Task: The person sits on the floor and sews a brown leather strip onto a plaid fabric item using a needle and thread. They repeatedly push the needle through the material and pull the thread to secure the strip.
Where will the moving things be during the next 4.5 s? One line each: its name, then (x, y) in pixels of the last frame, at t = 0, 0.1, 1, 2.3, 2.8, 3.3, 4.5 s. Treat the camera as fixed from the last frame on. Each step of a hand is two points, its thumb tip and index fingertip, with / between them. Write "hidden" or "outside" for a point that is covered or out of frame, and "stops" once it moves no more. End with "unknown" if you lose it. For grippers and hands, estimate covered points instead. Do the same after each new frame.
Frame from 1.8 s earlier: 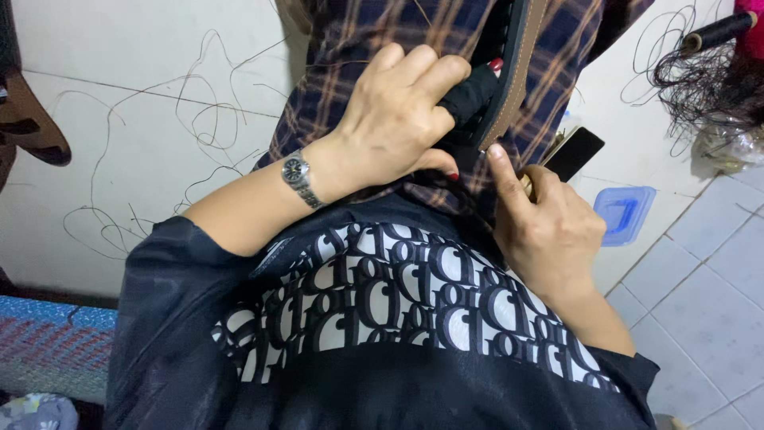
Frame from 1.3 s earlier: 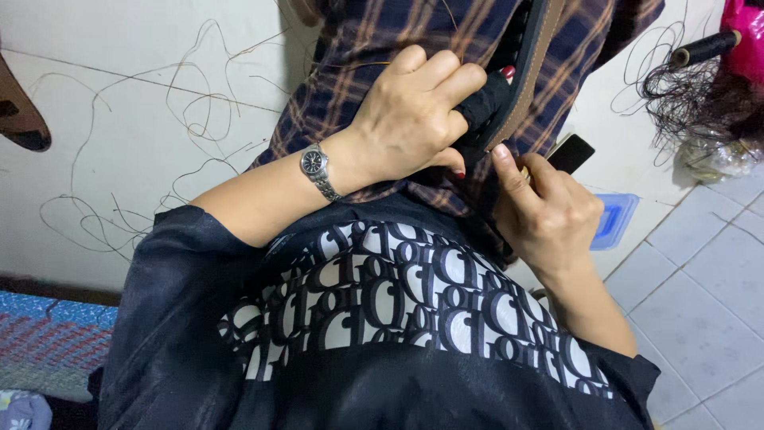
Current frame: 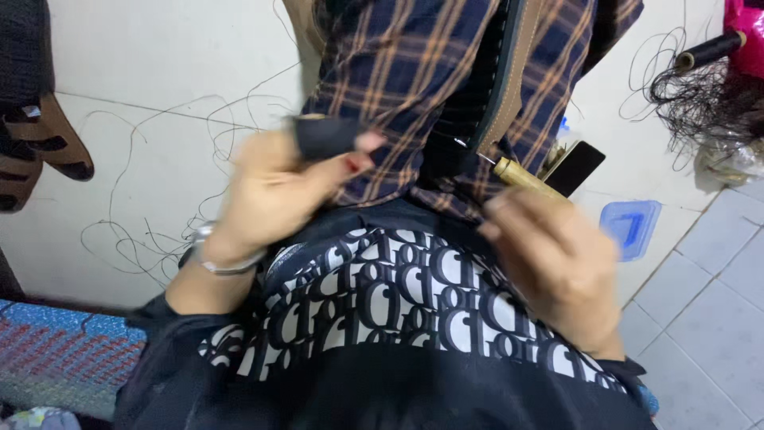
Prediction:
brown leather sandal with black sole: (495, 74) (495, 74) (492, 78) (459, 88) (482, 99) (485, 99) (488, 87)
wooden-handled sewing awl: (516, 174) (499, 170) (629, 246) hidden (518, 182) (522, 181) (499, 166)
tan sewing thread: (313, 117) (437, 144) hidden (403, 151) (434, 158) (438, 156) (430, 162)
left hand: (355, 163)/(368, 137) (407, 175)/(433, 146) (461, 168)/(432, 161) unknown
right hand: (483, 228)/(498, 203) (472, 188)/(501, 154) (606, 245)/(592, 252) (668, 208)/(678, 174) (510, 193)/(485, 160) (506, 193)/(483, 153) (497, 180)/(497, 164)

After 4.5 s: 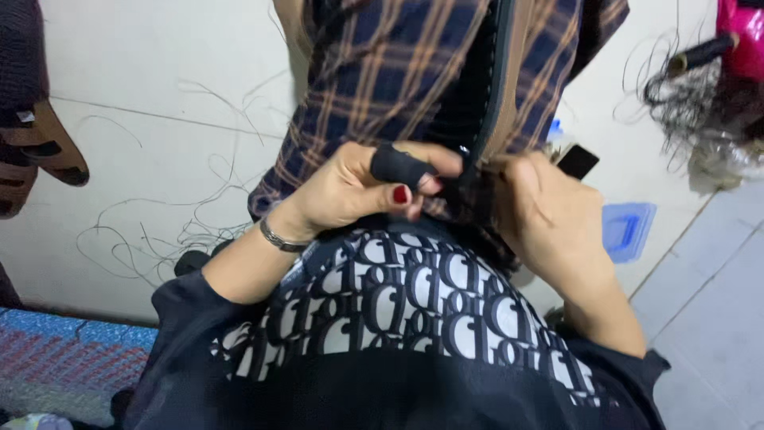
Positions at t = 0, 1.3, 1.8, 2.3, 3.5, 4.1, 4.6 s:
brown leather sandal with black sole: (492, 78) (492, 78) (492, 78) (492, 78) (492, 78) (498, 90) (510, 89)
wooden-handled sewing awl: (504, 168) (534, 208) (507, 198) (516, 204) (533, 175) (528, 200) (641, 206)
tan sewing thread: (436, 165) (475, 166) (473, 163) (480, 163) (448, 172) (488, 173) (509, 194)
left hand: (418, 202)/(441, 179) (454, 199)/(421, 128) (438, 171)/(431, 139) (426, 171)/(400, 167) (380, 194)/(351, 204) (482, 200)/(434, 167) (490, 183)/(448, 162)
right hand: (502, 182)/(501, 166) (499, 194)/(507, 180) (529, 205)/(524, 188) (494, 196)/(514, 164) (507, 171)/(507, 159) (494, 195)/(501, 179) (598, 211)/(596, 213)

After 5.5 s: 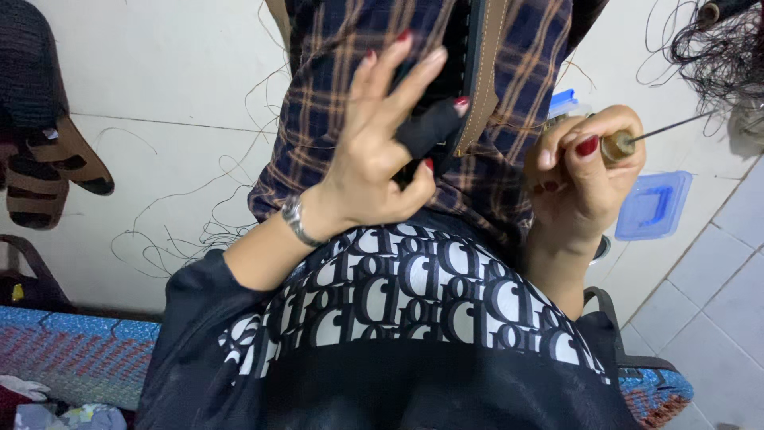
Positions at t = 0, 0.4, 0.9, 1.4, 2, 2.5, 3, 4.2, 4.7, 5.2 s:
brown leather sandal with black sole: (475, 74) (475, 74) (475, 74) (473, 72) (473, 69) (471, 62) (458, 73) stops
wooden-handled sewing awl: (623, 143) (621, 71) (683, 67) (515, 156) (514, 150) (487, 139) (476, 144) hidden (534, 193) (600, 88)
tan sewing thread: (489, 155) (492, 137) (428, 145) (420, 150) (424, 144) (447, 132) (424, 155) (449, 151) (442, 159) (486, 135)
left hand: (435, 158)/(447, 120) (416, 198)/(400, 198) (264, 164)/(268, 167) (432, 188)/(396, 119) (438, 178)/(424, 95) (437, 168)/(406, 102) (385, 183)/(401, 166) (361, 134)/(364, 122) (404, 219)/(413, 204) (307, 184)/(312, 199)
right hand: (581, 138)/(577, 143) (582, 59)/(583, 81) (634, 67)/(656, 50) (503, 161)/(473, 139) (518, 178)/(470, 130) (470, 150)/(454, 128) (487, 157)/(489, 148) (642, 157)/(651, 163) (488, 196)/(487, 179) (572, 83)/(587, 61)

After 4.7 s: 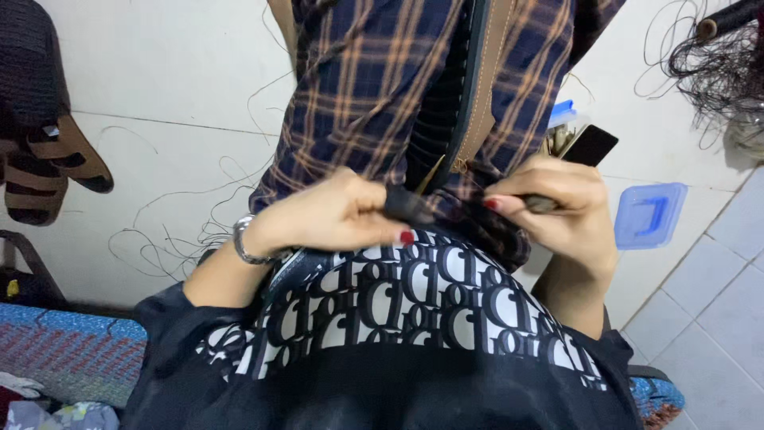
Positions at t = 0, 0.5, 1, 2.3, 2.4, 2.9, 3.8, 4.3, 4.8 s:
wooden-handled sewing awl: (537, 203) (603, 102) (508, 181) (505, 172) (498, 171) (473, 161) (531, 202) (520, 203) (751, 212)
tan sewing thread: (448, 167) (491, 145) (432, 154) (428, 156) (428, 156) (423, 174) (457, 162) (464, 170) (415, 153)
left hand: (408, 226)/(418, 211) (313, 189)/(317, 203) (429, 204)/(422, 121) (436, 192)/(422, 113) (438, 193)/(422, 113) (405, 193)/(401, 176) (440, 204)/(400, 124) (445, 198)/(395, 176) (307, 129)/(292, 97)
right hand: (492, 205)/(491, 188) (576, 96)/(592, 76) (493, 185)/(467, 166) (512, 182)/(467, 146) (504, 183)/(464, 146) (470, 169)/(480, 156) (499, 217)/(497, 211) (519, 204)/(503, 190) (666, 168)/(698, 125)

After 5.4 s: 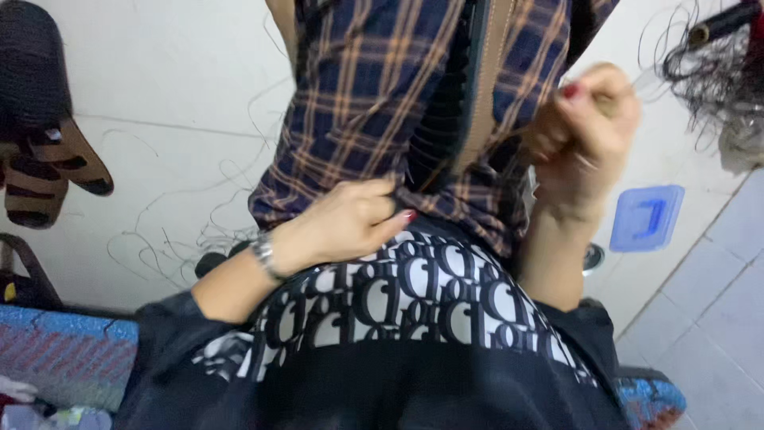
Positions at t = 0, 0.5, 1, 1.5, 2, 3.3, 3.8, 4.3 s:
brown leather sandal with black sole: (466, 90) (448, 88) (441, 124) (449, 122) (460, 118) (435, 113) (446, 119) (437, 124)
wooden-handled sewing awl: (615, 98) (457, 159) (468, 176) (479, 192) (464, 195) (495, 221) (482, 233) (657, 190)
tan sewing thread: (489, 149) (425, 152) (394, 183) (398, 188) (410, 191) (446, 198) (446, 191) (384, 172)
left hand: (409, 205)/(367, 222) (426, 208)/(414, 143) (219, 104)/(191, 82) (417, 228)/(401, 149) (423, 225)/(397, 168) (416, 209)/(374, 198) (425, 217)/(381, 194) (325, 150)/(300, 106)
right hand: (561, 94)/(565, 116) (431, 141)/(477, 70) (596, 171)/(591, 144) (471, 203)/(438, 177) (467, 210)/(433, 182) (526, 265)/(485, 215) (490, 230)/(480, 228) (642, 185)/(670, 150)

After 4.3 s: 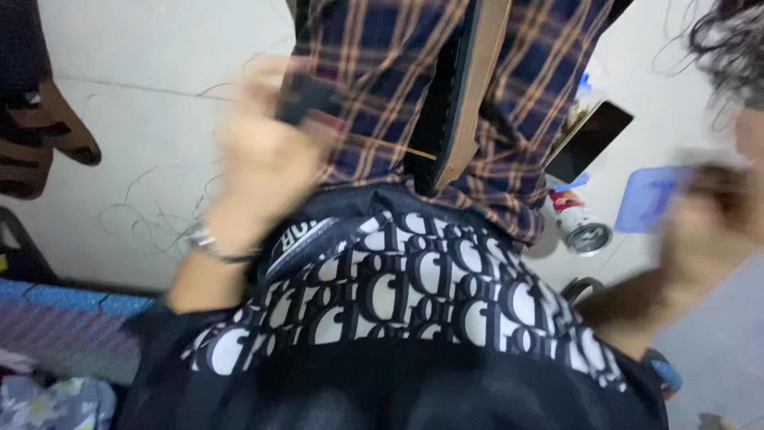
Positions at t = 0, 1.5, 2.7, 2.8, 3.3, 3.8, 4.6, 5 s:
brown leather sandal with black sole: (466, 93) (477, 89) (466, 78) (472, 79) (475, 83) (470, 93) stops
wooden-handled sewing awl: (710, 177) (513, 179) (530, 202) (551, 217) (535, 214) (548, 175) (570, 109) (512, 172)
tan sewing thread: (400, 148) (420, 166) (470, 173) (437, 154) (467, 184) (398, 130) (486, 149) (409, 159)
left hand: (333, 121)/(305, 68) (448, 208)/(414, 137) (438, 188)/(399, 158) (429, 193)/(398, 121) (447, 200)/(393, 171) (319, 112)/(300, 111) (404, 212)/(359, 220) (357, 117)/(314, 101)
right hand: (691, 169)/(735, 131) (515, 199)/(466, 154) (534, 229)/(504, 174) (535, 228)/(528, 178) (494, 222)/(486, 216) (732, 181)/(721, 155) (530, 89)/(540, 105) (502, 182)/(470, 157)

